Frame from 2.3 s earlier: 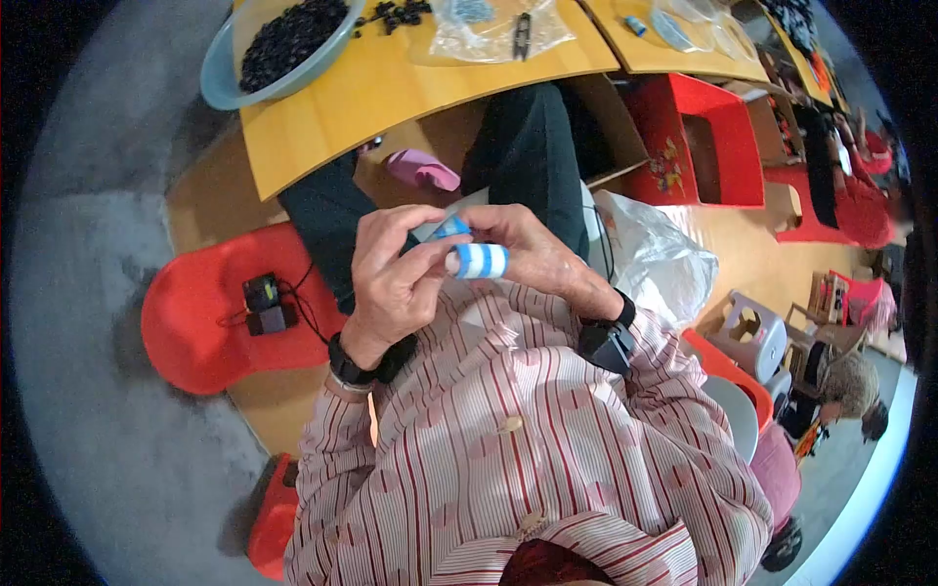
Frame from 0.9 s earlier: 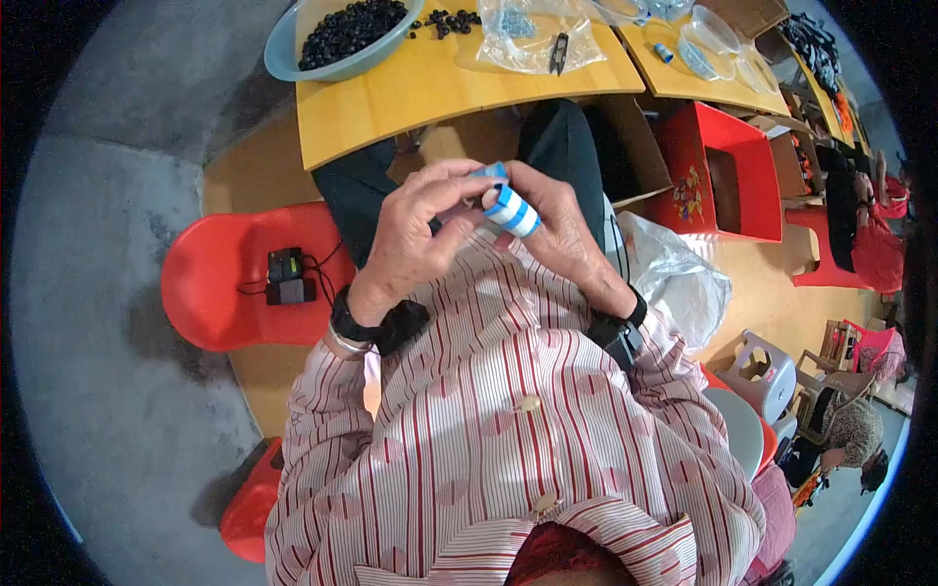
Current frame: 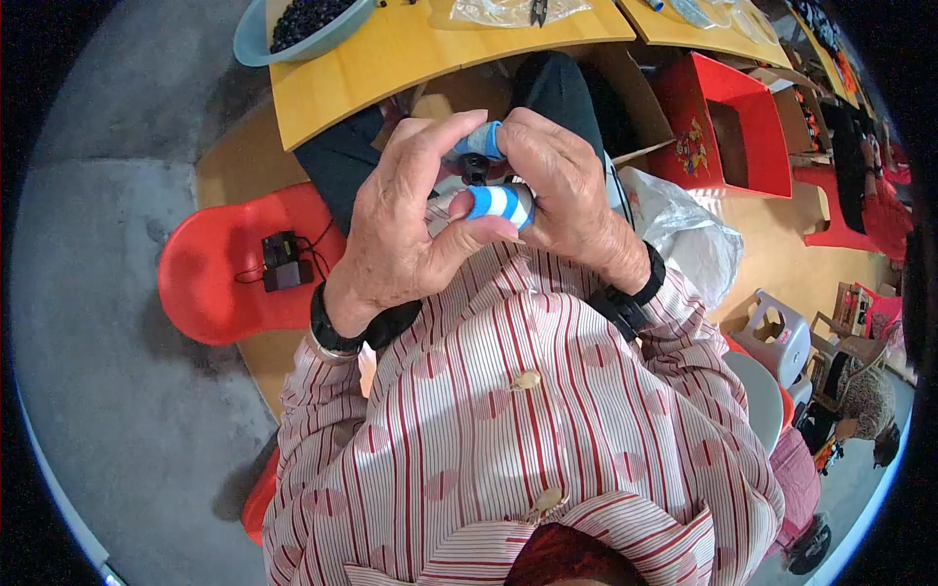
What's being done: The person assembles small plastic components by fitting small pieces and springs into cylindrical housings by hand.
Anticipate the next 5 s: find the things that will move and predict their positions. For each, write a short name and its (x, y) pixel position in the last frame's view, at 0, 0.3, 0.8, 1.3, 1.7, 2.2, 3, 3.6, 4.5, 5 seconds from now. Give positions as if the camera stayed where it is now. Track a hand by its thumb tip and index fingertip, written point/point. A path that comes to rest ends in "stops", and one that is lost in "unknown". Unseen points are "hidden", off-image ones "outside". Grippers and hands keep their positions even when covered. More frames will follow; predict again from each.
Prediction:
black plastic housing with insert: (473, 166) (479, 181) (479, 185) (478, 190) (477, 198) (528, 137) hidden hidden hidden hidden
left hand: (515, 237)/(479, 116) (516, 252)/(480, 129) (517, 257)/(483, 132) (513, 253)/(473, 139) (509, 251)/(469, 151) (475, 209)/(454, 133) (393, 151)/(395, 130) (373, 19)/(369, 14) outside (418, 13)/(413, 9)
right hand: (478, 203)/(488, 150) (483, 212)/(495, 160) (498, 216)/(496, 166) (495, 217)/(492, 169) (488, 222)/(486, 180) (525, 157)/(517, 123) (634, 128)/(629, 120) (533, 104)/(529, 95) stops

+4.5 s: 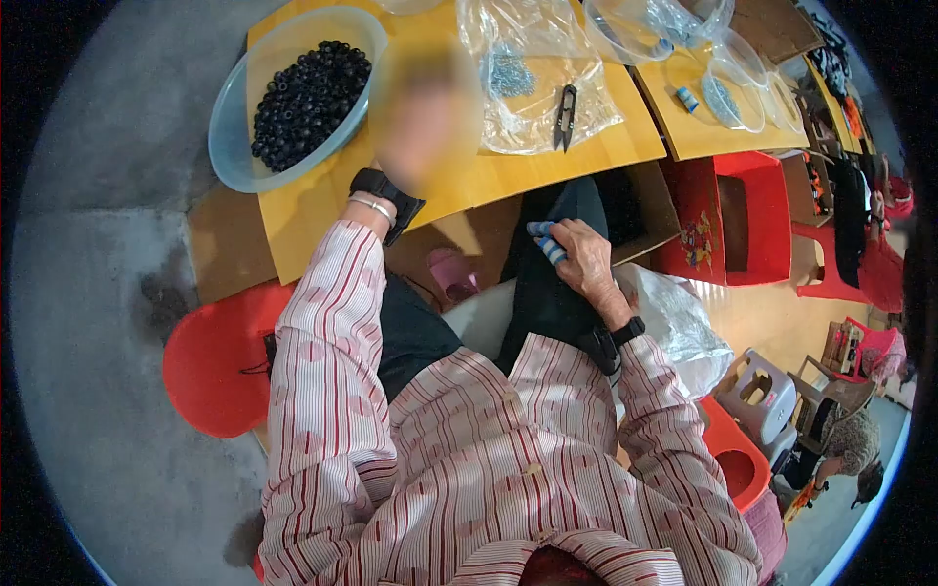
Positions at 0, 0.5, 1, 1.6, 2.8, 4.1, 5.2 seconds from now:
black cylindrical plastic housing: hidden (440, 135) (410, 170) (409, 169) (410, 169) (416, 198) (443, 275)
left hand: (452, 105)/(447, 99) (445, 140)/(439, 131) (420, 170)/(407, 166) (419, 171)/(408, 165) (420, 171)/(409, 167) (417, 208)/(411, 189) (448, 290)/(442, 262)
right hand: (551, 246)/(550, 234) (556, 244)/(554, 232) (560, 141)/(551, 110) (548, 98)/(543, 80) (549, 100)/(539, 80) (507, 156)/(500, 110) (466, 273)/(435, 240)

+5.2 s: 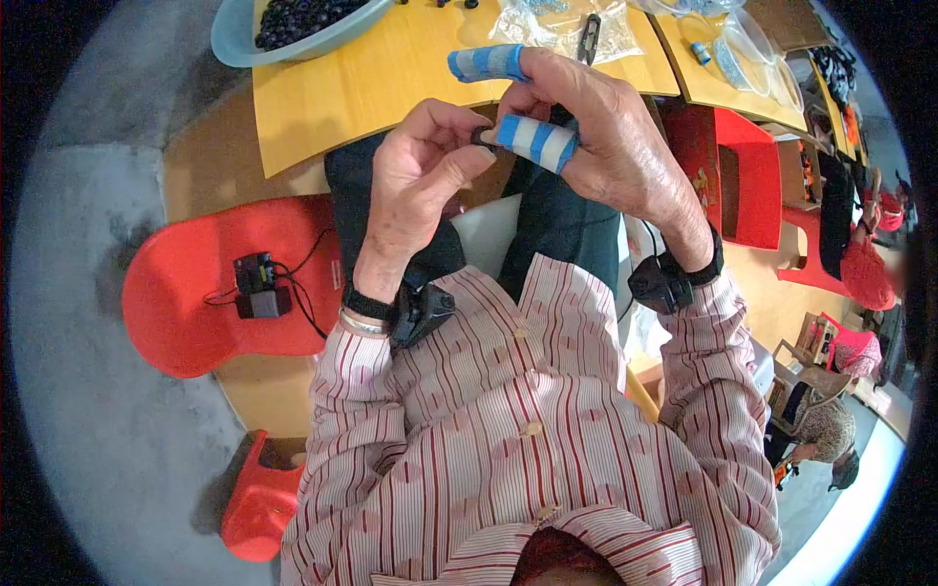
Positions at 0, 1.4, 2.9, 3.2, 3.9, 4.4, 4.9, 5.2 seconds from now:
black cylindrical plastic housing: (481, 136) (401, 75) (399, 74) (396, 74) (392, 100) (422, 116) (446, 140) (467, 144)
small metal spring: hidden (402, 74) (402, 73) (399, 73) (390, 98) (417, 114) (442, 136) (463, 140)
small black plastic insert: hidden hidden hidden hidden hidden (460, 133) (482, 168) (500, 168)
left hand: (487, 153)/(479, 123) (406, 83)/(398, 73) (406, 81)/(397, 70) (403, 81)/(395, 72) (397, 105)/(386, 92) (435, 122)/(418, 103) (458, 151)/(440, 130) (479, 154)/(461, 133)
right hand: (520, 124)/(496, 68) (621, 14)/outside (446, 57)/(427, 30) (443, 60)/(424, 37) (430, 97)/(415, 72) (469, 139)/(458, 73) (502, 181)/(502, 106) (505, 176)/(508, 114)

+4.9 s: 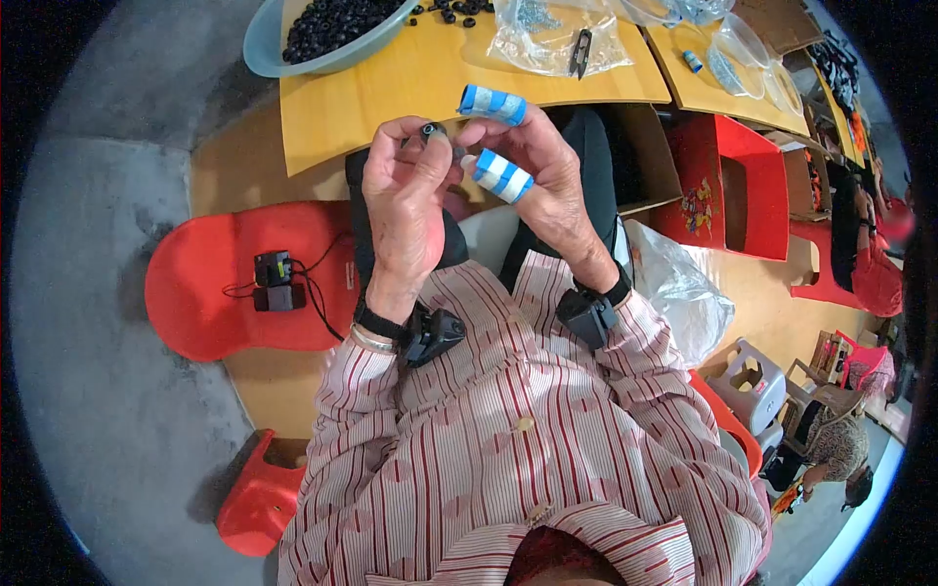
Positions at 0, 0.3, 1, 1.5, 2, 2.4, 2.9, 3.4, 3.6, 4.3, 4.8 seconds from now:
black cylindrical plastic housing: (431, 132) (448, 135) (477, 165) (489, 172) (496, 173) (494, 175) (490, 182) (488, 186) (489, 186) (504, 194) (515, 199)
small metal spring: (428, 129) (445, 132) (478, 161) (495, 171) hidden hidden hidden hidden hidden hidden hidden
small black plastic insert: (459, 152) (474, 153) (509, 154) (510, 162) (507, 166) (507, 170) (504, 178) (502, 182) (503, 184) hidden hidden
left hand: (440, 140)/(427, 125) (457, 143)/(444, 127) (488, 181)/(474, 158) (496, 191)/(485, 166) (503, 192)/(492, 169) (500, 188)/(492, 165) (482, 188)/(488, 170) (483, 191)/(487, 175) (484, 193)/(493, 175) (488, 196)/(499, 182) (503, 201)/(511, 189)
right hand: (475, 162)/(475, 103) (480, 160)/(481, 110) (521, 156)/(520, 116) (525, 161)/(514, 124) (519, 169)/(504, 128) (524, 176)/(504, 140) (528, 182)/(508, 144) (520, 188)/(510, 152) (520, 188)/(512, 153) (521, 193)/(508, 156) (524, 226)/(503, 192)

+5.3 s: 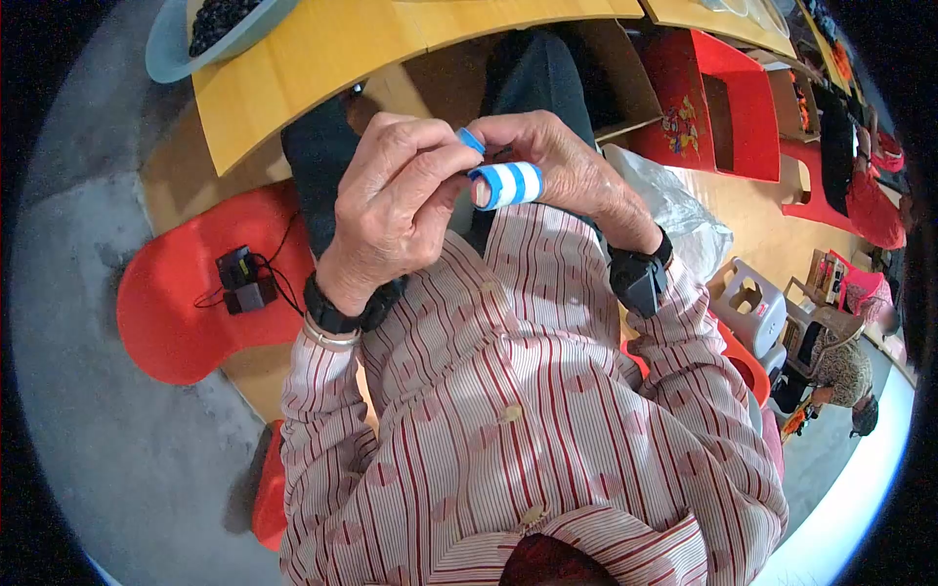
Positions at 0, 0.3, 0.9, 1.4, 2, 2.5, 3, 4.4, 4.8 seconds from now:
left hand: (456, 176)/(473, 153) (449, 192)/(468, 169) (443, 200)/(460, 175) (443, 199)/(450, 176) (437, 199)/(447, 173) (443, 195)/(450, 168) (428, 206)/(439, 183) (431, 212)/(443, 189) (425, 210)/(438, 191)
right hand: (468, 202)/(446, 172) (460, 212)/(446, 188) (449, 217)/(442, 199) (445, 214)/(449, 175) (441, 216)/(444, 179) (453, 208)/(446, 176) (443, 209)/(426, 184) (447, 232)/(430, 193) (442, 239)/(429, 196)

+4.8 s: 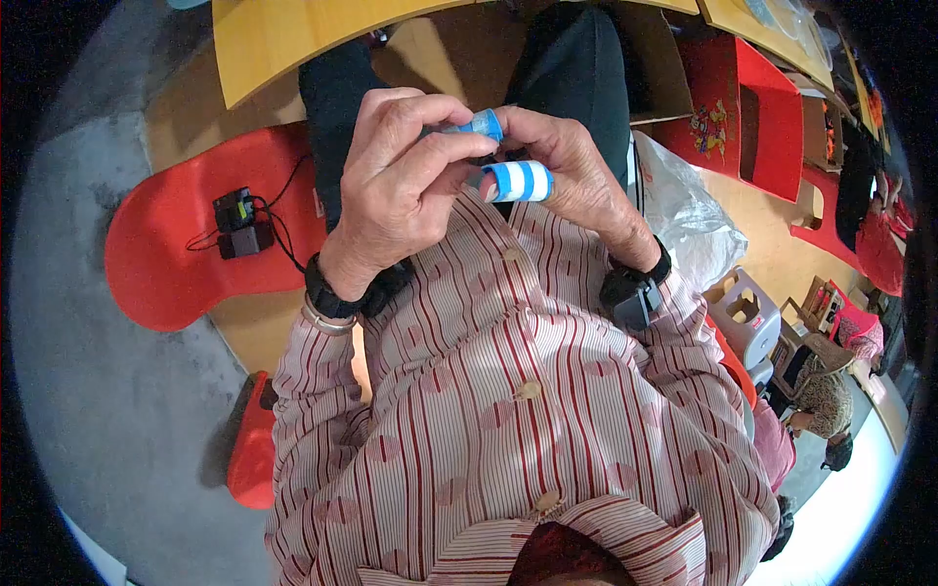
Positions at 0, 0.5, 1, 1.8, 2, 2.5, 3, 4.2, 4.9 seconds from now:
left hand: (458, 160)/(481, 140) (455, 167)/(481, 148) (459, 171)/(482, 152) (427, 153)/(421, 107) (427, 147)/(429, 109) (467, 154)/(463, 110) (457, 153)/(469, 127) (476, 156)/(470, 123) (485, 148)/(479, 116)
right hand: (476, 193)/(465, 145) (466, 205)/(466, 153) (466, 209)/(463, 154) (463, 208)/(472, 145) (475, 204)/(480, 148) (472, 193)/(468, 136) (472, 193)/(474, 134) (486, 175)/(483, 133) (498, 169)/(491, 133)

